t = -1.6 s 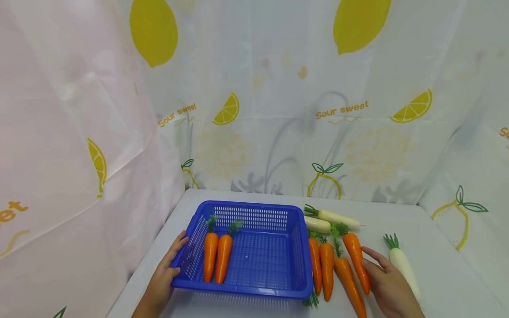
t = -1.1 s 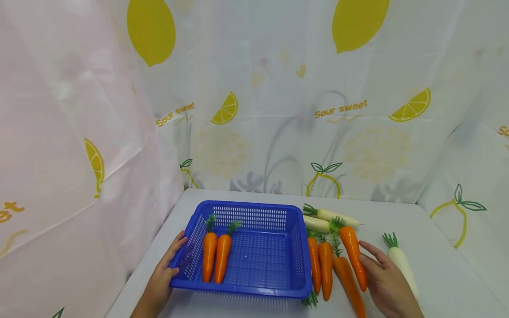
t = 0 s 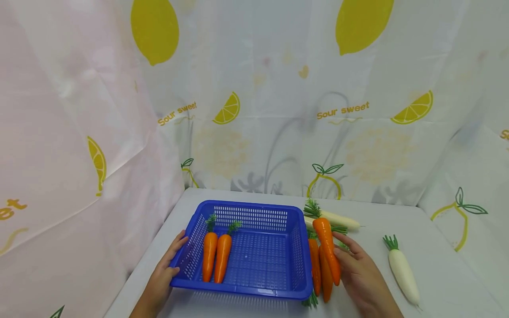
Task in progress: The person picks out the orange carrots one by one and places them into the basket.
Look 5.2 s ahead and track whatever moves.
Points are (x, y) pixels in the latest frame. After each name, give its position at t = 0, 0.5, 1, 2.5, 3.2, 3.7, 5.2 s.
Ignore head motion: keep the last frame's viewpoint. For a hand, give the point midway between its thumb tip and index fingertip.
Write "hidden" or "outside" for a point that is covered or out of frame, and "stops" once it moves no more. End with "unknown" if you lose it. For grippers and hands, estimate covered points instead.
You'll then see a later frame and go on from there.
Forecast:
orange carrot: (327, 246) (313, 244) (300, 242) (255, 232) (239, 230) (238, 234) (239, 257)
right hand: (331, 240) (315, 237) (299, 235) (255, 224) (239, 224) (237, 228) (247, 232)

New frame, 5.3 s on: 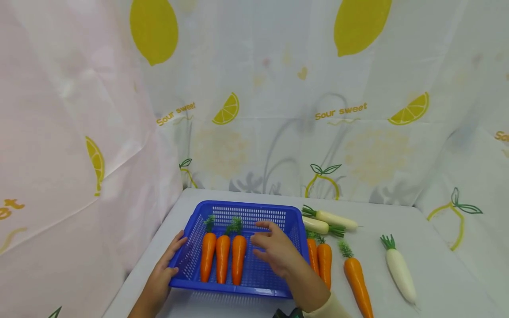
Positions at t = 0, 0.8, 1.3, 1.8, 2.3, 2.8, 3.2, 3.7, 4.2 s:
right hand: (249, 232) (270, 237) (296, 236) (311, 240) (323, 250) (332, 257) (342, 261) (347, 267) (349, 274)

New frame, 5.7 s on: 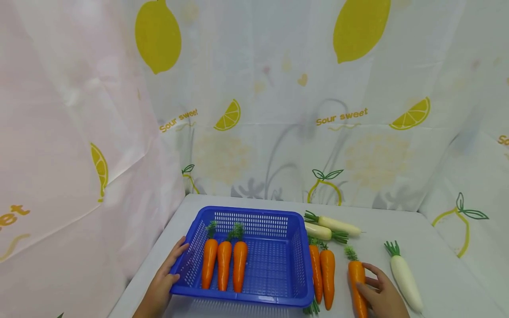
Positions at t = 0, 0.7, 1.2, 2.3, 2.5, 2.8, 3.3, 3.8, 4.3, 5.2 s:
long light-orange carrot: (358, 288) (348, 282) (338, 274) (305, 260) (298, 260) (291, 256) (278, 250) (266, 241) (254, 235) (250, 246)
right hand: (354, 275) (348, 265) (339, 256) (307, 242) (299, 241) (292, 238) (278, 230) (265, 223) (252, 221) (247, 234)

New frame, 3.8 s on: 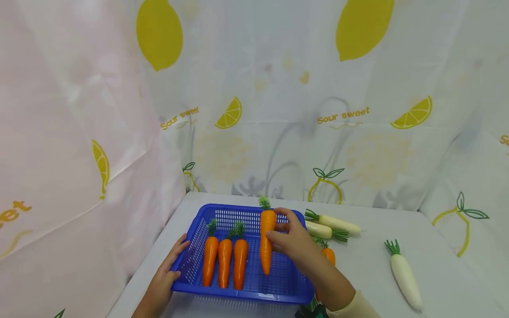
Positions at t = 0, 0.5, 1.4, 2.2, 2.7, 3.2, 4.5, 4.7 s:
long light-orange carrot: (267, 238) (255, 233) (252, 245) (253, 264) stops
right hand: (266, 221) (253, 219) (248, 232) (249, 242) (246, 244) (246, 239) (275, 234) (288, 233)

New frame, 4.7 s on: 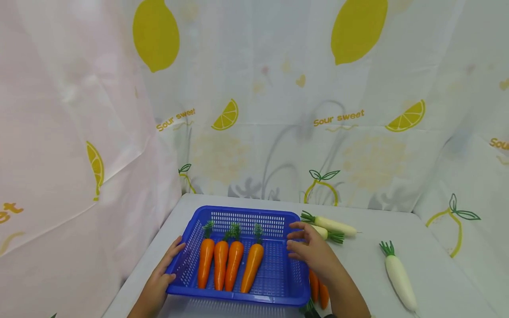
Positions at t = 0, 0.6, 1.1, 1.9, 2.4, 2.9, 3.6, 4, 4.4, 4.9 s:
orange carrot: (324, 291) (324, 291) (324, 291) (324, 291) (324, 275) (324, 276) (327, 276) (330, 274) stops
right hand: (284, 235) (310, 234) (325, 245) (326, 263) (322, 267) (322, 268) (324, 268) (329, 267) stops

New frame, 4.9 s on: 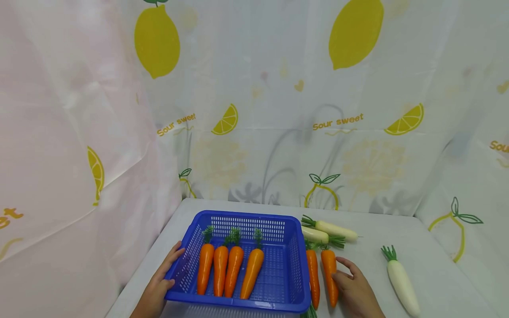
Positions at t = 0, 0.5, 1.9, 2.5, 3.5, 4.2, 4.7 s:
orange carrot: (330, 275) (330, 271) (322, 267) (313, 260) (282, 253) (273, 253) (272, 254)
right hand: (331, 268) (331, 263) (325, 257) (316, 249) (283, 242) (274, 242) (274, 242)

